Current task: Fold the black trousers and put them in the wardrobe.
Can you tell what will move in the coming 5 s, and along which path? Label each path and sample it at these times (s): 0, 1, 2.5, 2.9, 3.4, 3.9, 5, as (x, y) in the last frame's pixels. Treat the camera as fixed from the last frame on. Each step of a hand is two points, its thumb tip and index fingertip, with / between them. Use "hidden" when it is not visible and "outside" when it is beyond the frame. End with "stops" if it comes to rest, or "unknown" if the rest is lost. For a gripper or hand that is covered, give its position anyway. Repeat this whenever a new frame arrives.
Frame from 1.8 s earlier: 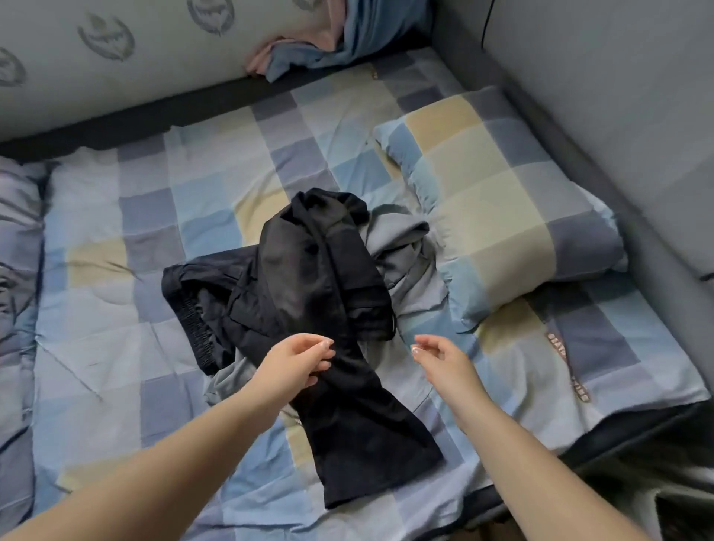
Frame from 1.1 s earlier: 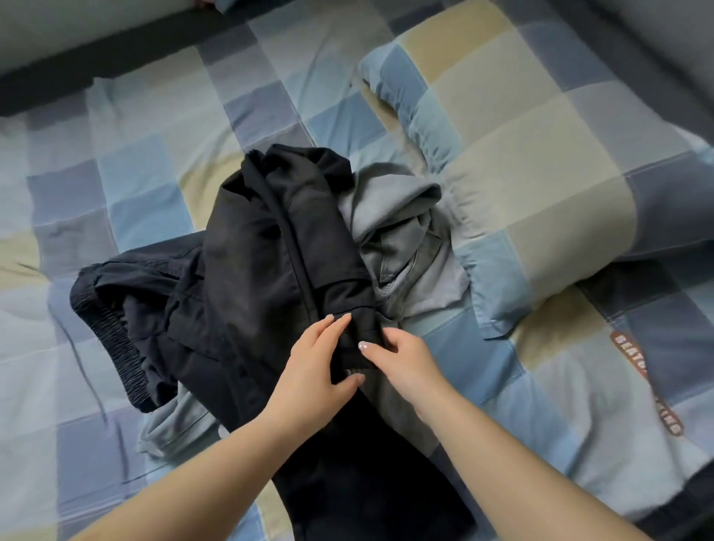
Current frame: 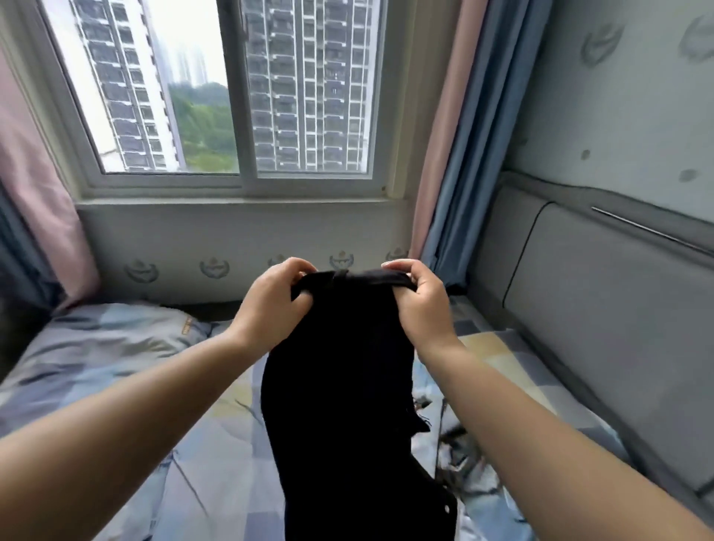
black trousers: (344, 402) (223, 408) (255, 311) outside (117, 289) outside outside
left hand: (304, 294)/(315, 275) (97, 244)/(104, 250) outside unknown
right hand: (392, 286)/(381, 270) (301, 267)/(320, 268) (442, 59)/(437, 6) outside outside outside outside

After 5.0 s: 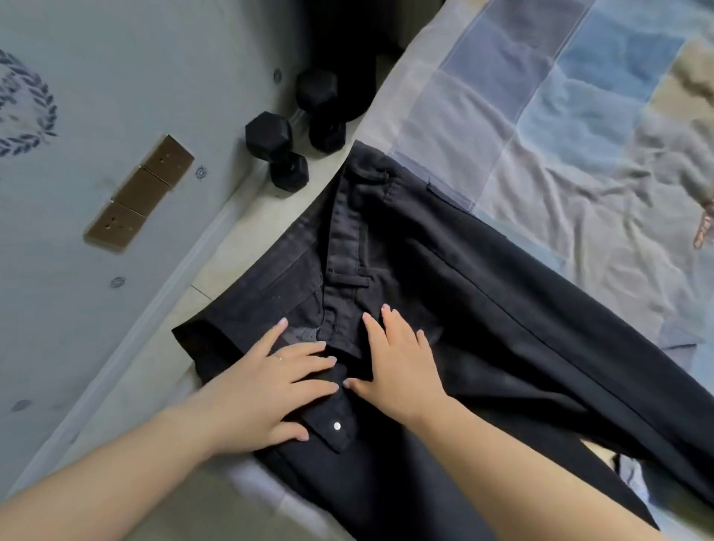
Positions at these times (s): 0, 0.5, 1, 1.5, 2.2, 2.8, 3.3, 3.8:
black trousers: (457, 363) (433, 372) (438, 358) (454, 342) (478, 286) (512, 332) (655, 405) outside
left hand: (297, 447)/(323, 394) (311, 281)/(309, 271) (350, 187)/(341, 190) (376, 152)/(379, 160) (409, 118)/(381, 85) (426, 179)/(435, 145) outside outside
right hand: (345, 374)/(368, 314) (480, 290)/(469, 294) (489, 270)/(502, 243) (473, 297)/(486, 282) (565, 203)/(572, 201) (610, 270)/(618, 236) outside outside

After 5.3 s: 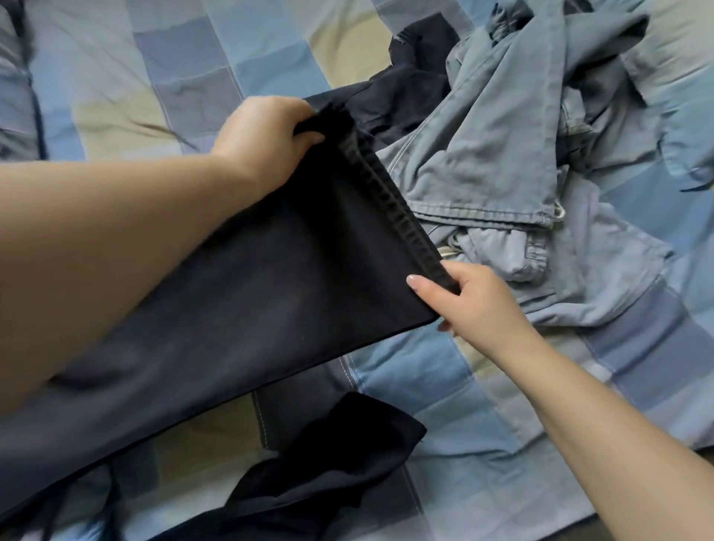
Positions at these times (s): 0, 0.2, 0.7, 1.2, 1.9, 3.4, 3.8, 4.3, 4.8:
black trousers: (212, 323) (218, 350) (108, 443) (114, 476) (302, 472) outside outside (10, 499) (99, 410)
left hand: (315, 131)/(311, 125) (325, 164)/(323, 126) (386, 499)/(381, 440) (357, 408)/(351, 436) (416, 327)/(416, 315) outside outside outside outside
right hand: (407, 277)/(412, 288) (411, 303)/(415, 290) (385, 446)/(405, 463) (360, 487)/(361, 446) (504, 460)/(508, 444) outside outside outside outside

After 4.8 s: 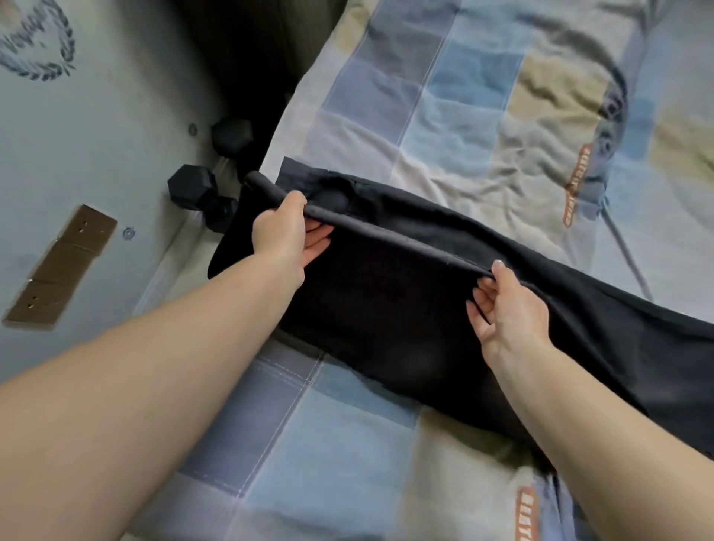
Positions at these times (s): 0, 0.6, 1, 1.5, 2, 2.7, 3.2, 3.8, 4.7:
black trousers: (446, 318) (442, 308) (435, 303) (435, 303) (679, 403) outside outside outside outside
left hand: (303, 201)/(309, 206) (327, 192)/(319, 170) (436, 238)/(456, 235) (660, 452)/(669, 453) outside outside outside outside outside
right hand: (493, 261)/(485, 272) (450, 214)/(443, 211) (568, 269)/(551, 289) outside outside outside outside outside outside

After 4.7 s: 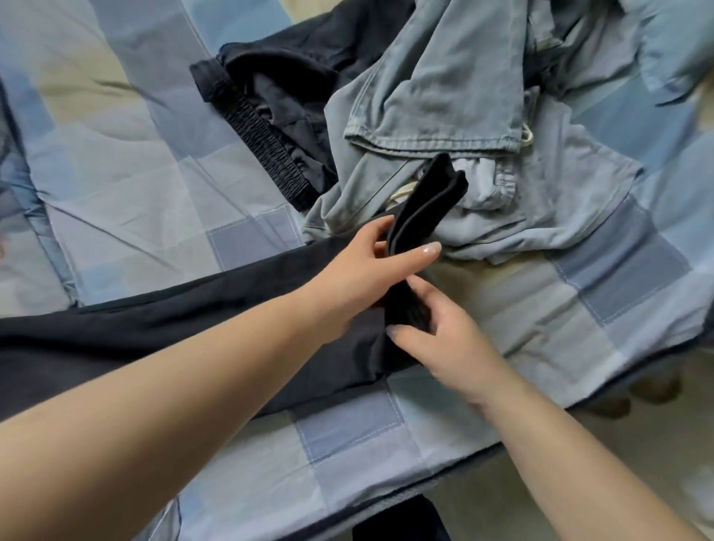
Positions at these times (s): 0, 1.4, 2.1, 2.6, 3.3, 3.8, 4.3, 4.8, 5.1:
black trousers: (223, 323) outside outside (30, 409) outside outside outside outside outside
left hand: (436, 249)/(409, 220) outside outside (80, 323)/(88, 297) outside outside outside outside outside
right hand: (388, 327)/(380, 268) outside (45, 485)/(27, 467) (160, 461)/(146, 450) outside outside outside outside outside

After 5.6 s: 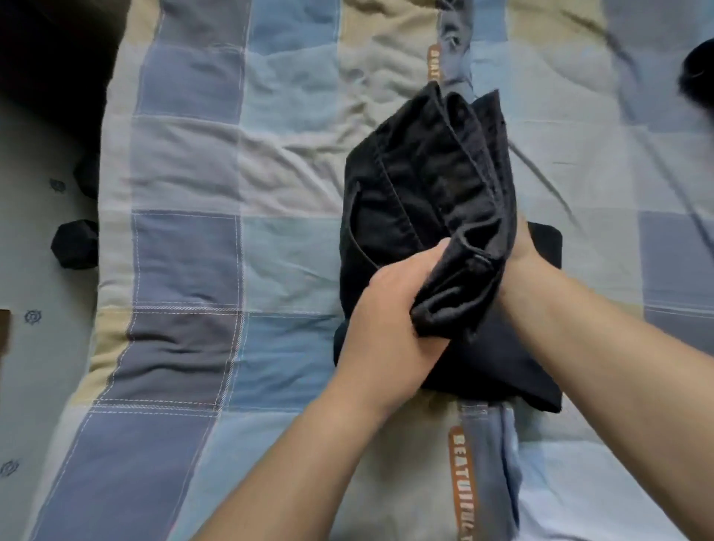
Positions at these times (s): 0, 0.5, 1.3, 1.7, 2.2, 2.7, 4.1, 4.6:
black trousers: (435, 251) (498, 284) (503, 304) (511, 305) (511, 305) (504, 304) hidden hidden
left hand: (451, 311)/(463, 257) (551, 370)/(586, 340) (502, 391)/(519, 385) (519, 337)/(503, 298) (490, 361)/(479, 319) (438, 275)/(408, 259) unknown
right hand: (476, 189)/(444, 187) (577, 277)/(590, 229) (597, 281)/(588, 282) (506, 252)/(507, 209) (512, 330)/(520, 280) (586, 315)/(568, 317) unknown

